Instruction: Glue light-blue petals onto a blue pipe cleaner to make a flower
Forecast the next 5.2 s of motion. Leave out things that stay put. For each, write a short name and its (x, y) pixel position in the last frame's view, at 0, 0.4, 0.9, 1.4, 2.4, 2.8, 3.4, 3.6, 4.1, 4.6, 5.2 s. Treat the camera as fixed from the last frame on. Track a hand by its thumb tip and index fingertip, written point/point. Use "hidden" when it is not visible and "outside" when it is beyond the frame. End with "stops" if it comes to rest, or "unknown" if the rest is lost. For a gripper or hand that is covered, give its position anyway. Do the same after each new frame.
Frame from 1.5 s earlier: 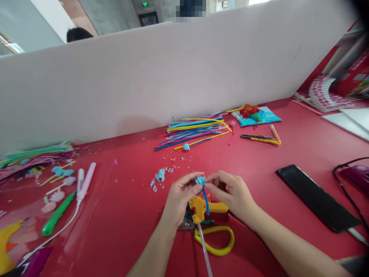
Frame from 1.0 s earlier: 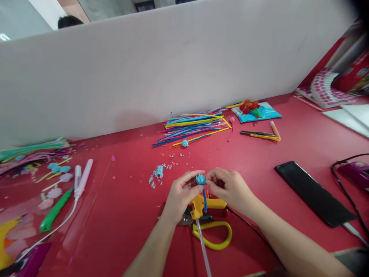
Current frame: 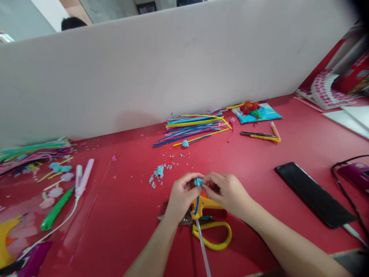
light-blue flower on blue pipe cleaner: (198, 183) (196, 181) (195, 178) (193, 177) (192, 176) (191, 176) (190, 175) (192, 176) (194, 176) (190, 180) (196, 182)
black smartphone: (313, 194) (313, 194) (305, 188) (282, 183) (276, 183) (276, 184) (283, 178) (291, 171) (290, 176) stops
left hand: (203, 188)/(204, 178) (199, 186)/(201, 175) (198, 182)/(199, 172) (196, 180)/(195, 170) (195, 179)/(192, 169) (195, 178)/(193, 169) (194, 178)/(192, 169) (195, 178)/(193, 169) (198, 180)/(196, 169) (194, 183)/(193, 172) (198, 187)/(200, 175)
right hand: (207, 188)/(205, 188) (241, 168)/(238, 170) (296, 190)/(314, 180) (284, 198)/(302, 178) (290, 200)/(277, 182) (289, 200)/(277, 182) (299, 178)/(290, 177) (305, 170)/(298, 168) (253, 169)/(242, 156) (207, 175)/(198, 169) (205, 190)/(200, 186)

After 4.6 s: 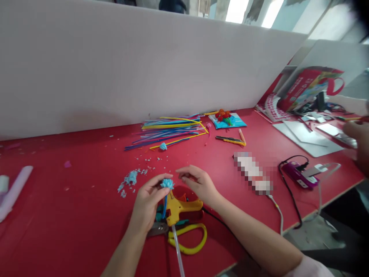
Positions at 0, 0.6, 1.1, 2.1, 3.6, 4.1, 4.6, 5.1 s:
light-blue flower on blue pipe cleaner: (167, 185) (173, 186) (173, 186) (174, 186) (179, 187) (157, 180) (140, 179) (160, 193)
yellow hot glue gun: (176, 208) (176, 208) (176, 208) (176, 208) (176, 208) (176, 208) (179, 192) (186, 183)
left hand: (171, 188)/(170, 177) (176, 192)/(178, 179) (175, 191)/(178, 180) (176, 191)/(179, 179) (177, 194)/(180, 186) (158, 185)/(158, 179) (144, 184)/(141, 179) (162, 196)/(163, 192)
right hand: (185, 179)/(176, 173) (182, 194)/(177, 190) (182, 190)/(180, 190) (183, 187)/(183, 191) (182, 189)/(178, 192) (184, 199)/(178, 189) (199, 193)/(185, 190) (192, 190)/(181, 184)

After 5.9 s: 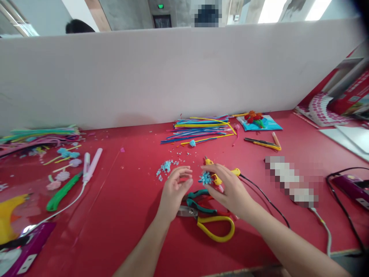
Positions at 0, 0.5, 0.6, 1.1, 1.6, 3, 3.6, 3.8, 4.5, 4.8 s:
light-blue flower on blue pipe cleaner: (205, 178) (183, 171) (181, 170) (171, 166) (194, 170) (205, 183) stops
teal-handled needle-nose pliers: (191, 199) (191, 199) (193, 199) (211, 177) (220, 161) (209, 178) stops
left hand: (192, 180)/(193, 172) (181, 172)/(182, 168) (178, 171)/(179, 167) (169, 170)/(169, 164) (193, 173)/(193, 166) (206, 187)/(208, 184) (206, 187)/(206, 182) (208, 188)/(207, 182) (206, 190)/(209, 187) (205, 191)/(210, 185)
right hand: (208, 185)/(201, 172) (204, 203)/(200, 190) (200, 214)/(198, 195) (216, 185)/(212, 184) (222, 168)/(221, 178) (212, 186)/(211, 189) stops

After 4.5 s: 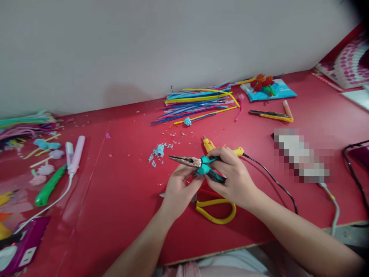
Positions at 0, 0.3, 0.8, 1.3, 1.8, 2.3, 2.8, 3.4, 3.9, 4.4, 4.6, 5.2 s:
light-blue flower on blue pipe cleaner: (200, 172) (200, 173) (199, 171) (199, 171) (199, 172) (196, 167) (190, 164) (189, 163) (189, 164) (188, 164) (189, 165) (189, 167)
teal-handled needle-nose pliers: (204, 165) (205, 163) (210, 160) (203, 168) (205, 163) (224, 152) (229, 177) (227, 173) (226, 173) (225, 172) (226, 171) (225, 168)
left hand: (203, 176)/(206, 173) (202, 177)/(208, 171) (199, 172)/(201, 167) (201, 171)/(201, 174) (203, 174)/(205, 168) (192, 169)/(194, 162) (187, 165)/(187, 158) (186, 165)/(187, 157) (187, 166)/(187, 158) (188, 167)/(186, 160) stops
right hand: (211, 174)/(207, 175) (211, 174)/(208, 174) (211, 171)/(210, 172) (210, 176)/(208, 177) (212, 173)/(208, 173) (221, 167)/(222, 173) (234, 190)/(239, 191) (230, 185)/(236, 187) (231, 184)/(232, 183) (231, 181)/(232, 180) (239, 180)/(233, 177) (236, 176)/(234, 173)

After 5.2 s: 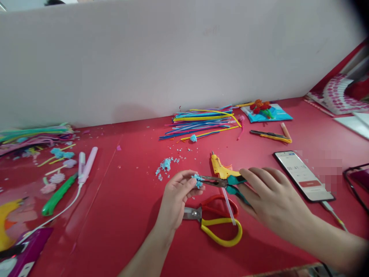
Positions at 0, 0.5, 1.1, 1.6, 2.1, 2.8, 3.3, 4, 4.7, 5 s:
teal-handled needle-nose pliers: (231, 185) (237, 187) (236, 187) (238, 189) (234, 187) (234, 189) (234, 189) (232, 189) (234, 189) (231, 188)
left hand: (196, 179)/(194, 175) (198, 182)/(199, 176) (198, 182)/(200, 178) (197, 183)/(201, 187) (195, 181)/(193, 175) (194, 180)/(196, 176) (197, 182)/(197, 175) (201, 183)/(200, 181) (196, 180)/(193, 175) (197, 181)/(193, 175)
right hand: (243, 193)/(241, 190) (244, 197)/(243, 197) (243, 196)/(242, 197) (254, 197)/(244, 195) (241, 198)/(241, 195) (241, 203)/(245, 205) (241, 200)/(240, 202) (248, 204)/(238, 197) (242, 201)/(240, 198) (240, 199)/(237, 198)

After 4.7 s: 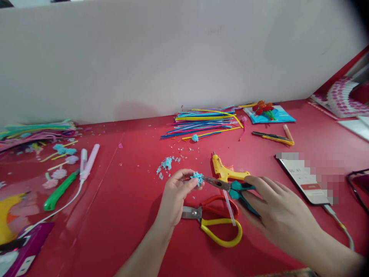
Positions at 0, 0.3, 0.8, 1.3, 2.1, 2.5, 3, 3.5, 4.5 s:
teal-handled needle-nose pliers: (235, 189) (231, 189) (233, 190) (233, 190) (231, 188) (229, 185) (227, 186) (234, 187) (232, 189)
left hand: (197, 179)/(194, 174) (198, 180)/(194, 174) (195, 178)/(194, 174) (195, 179)/(195, 175) (197, 179)/(197, 181) (195, 177)/(194, 175) (197, 180)/(196, 174) (191, 176)/(191, 171) (193, 180)/(195, 175)
right hand: (242, 202)/(241, 199) (241, 200)/(237, 198) (241, 203)/(240, 202) (240, 203)/(240, 203) (248, 203)/(238, 194) (242, 197)/(238, 193) (234, 198)/(234, 200) (240, 202)/(243, 206) (238, 201)/(237, 200)

